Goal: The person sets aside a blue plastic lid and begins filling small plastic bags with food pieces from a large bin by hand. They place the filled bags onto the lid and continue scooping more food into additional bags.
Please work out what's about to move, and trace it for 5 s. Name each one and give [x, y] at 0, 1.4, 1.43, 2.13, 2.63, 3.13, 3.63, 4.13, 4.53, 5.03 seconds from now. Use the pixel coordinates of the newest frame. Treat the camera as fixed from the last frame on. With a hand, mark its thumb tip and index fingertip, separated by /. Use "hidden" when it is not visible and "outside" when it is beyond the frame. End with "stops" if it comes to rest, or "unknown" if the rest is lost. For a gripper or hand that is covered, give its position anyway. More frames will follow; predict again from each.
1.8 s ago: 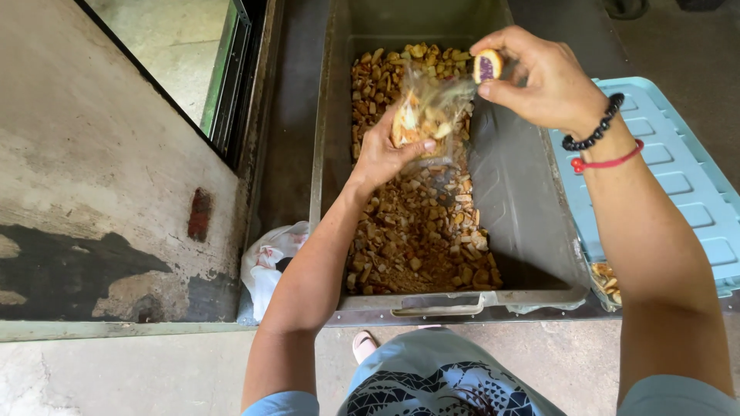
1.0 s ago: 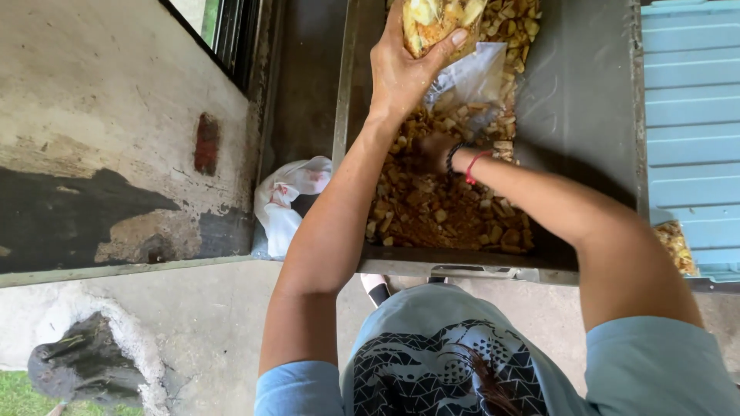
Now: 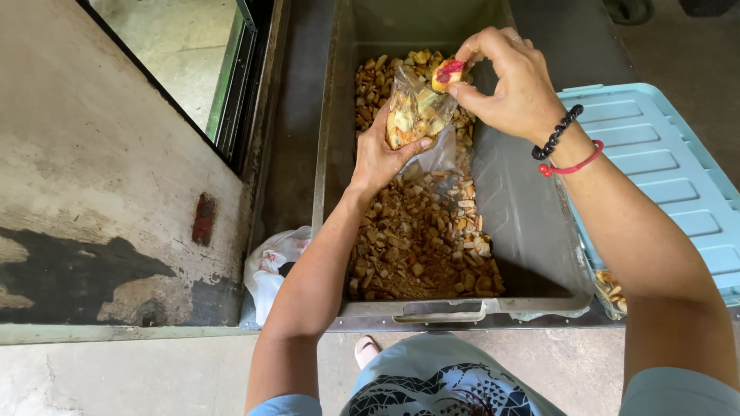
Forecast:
small clear plastic bag of food pieces: [419, 110] [391, 92] [396, 93] [431, 113] [470, 119] [688, 209] [652, 253] [652, 270] stops
pale round pastry piece: hidden [451, 105] [461, 82] [440, 119] hidden hidden hidden hidden hidden hidden
left hand: [432, 144]/[396, 94] [412, 124]/[370, 83] [415, 127]/[374, 84] [439, 150]/[412, 98] [441, 165]/[440, 116] [440, 154]/[442, 115] [443, 154]/[445, 125] [441, 159]/[445, 130] [443, 155]/[446, 126] [395, 107]/[383, 77]
right hand: [456, 85]/[468, 63] [460, 116]/[449, 98] [472, 92]/[464, 69] [448, 100]/[447, 69] [487, 107]/[487, 110] [733, 196]/[723, 200] [628, 273]/[634, 273] [631, 299]/[632, 309] [617, 316]/[626, 302] [560, 140]/[570, 146]

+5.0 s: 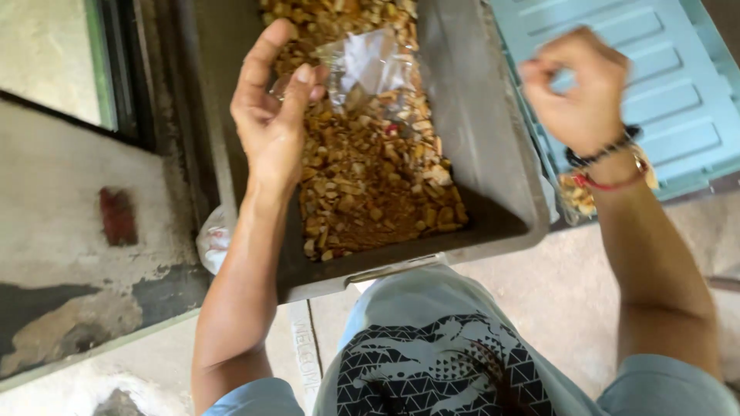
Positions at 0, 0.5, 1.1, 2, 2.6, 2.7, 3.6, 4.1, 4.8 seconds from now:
small clear plastic bag: hidden hidden [340, 1] [333, 39] [348, 111] [344, 103] [324, 89] [324, 97] [351, 121]
handful of food pieces: hidden hidden hidden hidden hidden hidden hidden [410, 199] [378, 121]
left hand: [307, 71]/[280, 28] [261, 74]/[230, 36] [251, 71]/[226, 38] [288, 64]/[294, 72] [320, 127]/[316, 115] [310, 122]/[312, 111] [308, 85]/[314, 80] [315, 99]/[308, 92] [362, 139]/[352, 109]
right hand: [535, 69]/[547, 77] [397, 70]/[395, 48] outside [341, 15]/outside [365, 71]/[368, 73] [365, 62]/[369, 66] [429, 210]/[429, 188] [426, 208]/[412, 205] [351, 80]/[353, 103]

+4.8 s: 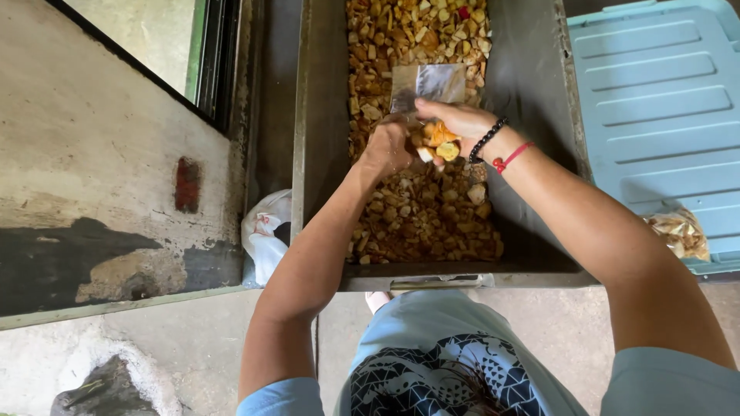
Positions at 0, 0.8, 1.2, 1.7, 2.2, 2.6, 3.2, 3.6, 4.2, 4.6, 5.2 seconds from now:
small clear plastic bag: [407, 141] [385, 136] [399, 136] [393, 151] [396, 153] [398, 155] [416, 158] [412, 151] [397, 147] [415, 126] [415, 105]
handful of food pieces: hidden hidden hidden [427, 142] [415, 149] [407, 136] hidden hidden hidden hidden hidden
left hand: [415, 158]/[409, 131] [393, 122]/[382, 107] [387, 134]/[379, 118] [389, 151]/[386, 130] [402, 157]/[396, 133] [408, 157]/[400, 129] [415, 156]/[414, 141] [409, 148]/[406, 126] [397, 136]/[390, 102] [390, 107]/[384, 97] [427, 147]/[409, 87]
right hand: [419, 102]/[415, 123] [415, 212]/[415, 187] [406, 240]/[398, 224] [417, 146]/[405, 126] [403, 132]/[399, 121] [414, 146]/[405, 118] [426, 148]/[423, 138] [430, 139]/[422, 130] [424, 135]/[403, 122] [429, 109]/[428, 107] [457, 73]/[447, 76]

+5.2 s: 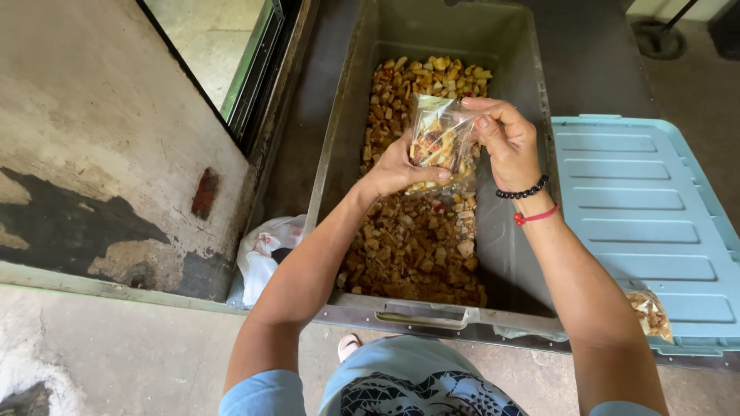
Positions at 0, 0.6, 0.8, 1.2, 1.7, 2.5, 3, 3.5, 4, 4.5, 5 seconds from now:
small clear plastic bag: [439, 141] [447, 160] [449, 161] [455, 164] [459, 169] [462, 146] [500, 144] [716, 250] [659, 293] [682, 307] [685, 299]
left hand: [445, 178]/[432, 130] [451, 184]/[450, 147] [452, 183]/[453, 148] [452, 183]/[451, 137] [456, 191]/[459, 148] [452, 165]/[452, 129] [452, 162]/[453, 124] [458, 158]/[461, 133] [466, 163]/[471, 141] [454, 160]/[456, 139] [451, 150]/[455, 124]
right hand: [480, 118]/[471, 119] [458, 151]/[458, 135] [469, 130]/[464, 127] [474, 135]/[459, 131] [465, 142]/[463, 140] [509, 147]/[512, 113] [534, 130]/[533, 131] outside [652, 279]/[667, 275] [602, 279]/[619, 279] [661, 305]/[673, 303]

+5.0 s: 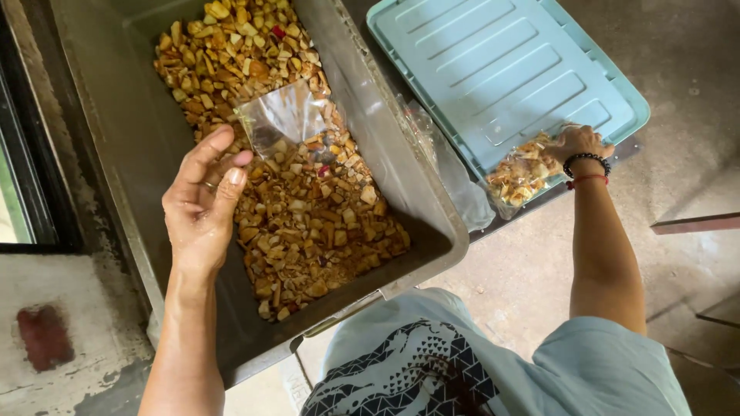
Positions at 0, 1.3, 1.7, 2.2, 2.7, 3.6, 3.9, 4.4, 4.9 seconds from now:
small clear plastic bag: [567, 141] [561, 176] stops
small clear plastic bag: hidden [293, 103] [267, 97] [223, 165] [231, 195] [226, 160] [220, 170] [202, 166] [215, 166]
left hand: [243, 174]/[227, 138] [154, 159]/[106, 133] [184, 164]/[148, 136] [202, 174]/[125, 132] [172, 182]/[174, 166] [184, 178]/[183, 167] [184, 165]/[190, 162] [165, 158]/[162, 166] [167, 169]/[154, 171]
right hand: [550, 155]/[559, 146] [311, 114]/[315, 106] [275, 69]/[274, 54] [212, 119]/[216, 118] [255, 162]/[260, 155] [221, 125]/[225, 133] [217, 149]/[219, 128] [200, 117]/[196, 122] [220, 115]/[224, 113]

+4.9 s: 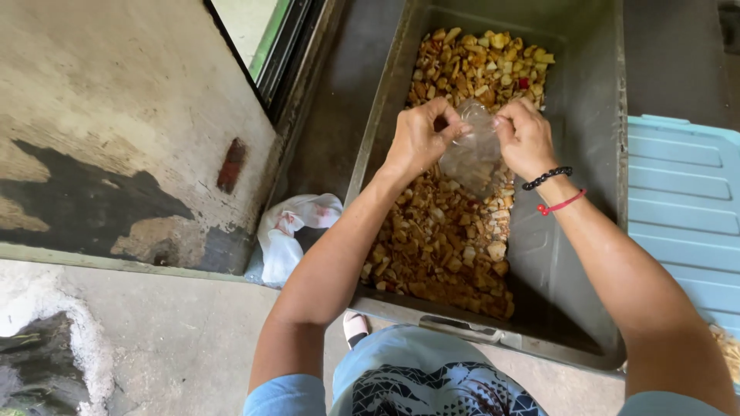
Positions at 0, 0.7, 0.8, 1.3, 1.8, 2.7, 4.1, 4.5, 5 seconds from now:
small clear plastic bag: [474, 148] [465, 87] [467, 96] [452, 127] [450, 175] [456, 178] [444, 148] [447, 176] [452, 182]
handful of food pieces: hidden hidden hidden [449, 239] [481, 187] [465, 171] hidden hidden hidden
handful of food pieces: hidden hidden hidden hidden hidden hidden [457, 212] [483, 169] [486, 179]
left hand: [467, 128]/[455, 123] [430, 116]/[449, 93] [441, 115]/[451, 89] [429, 127]/[432, 115] [444, 188]/[445, 173] [449, 197]/[455, 176] [456, 161]/[451, 135] [455, 188]/[463, 153] [454, 192]/[470, 156]
right hand: [497, 119]/[499, 120] [418, 140]/[408, 141] [410, 152]/[401, 154] [424, 242]/[425, 231] [474, 153]/[462, 156] [474, 172]/[471, 152] [455, 229]/[443, 211] [479, 169]/[470, 151] [478, 159]/[467, 162]

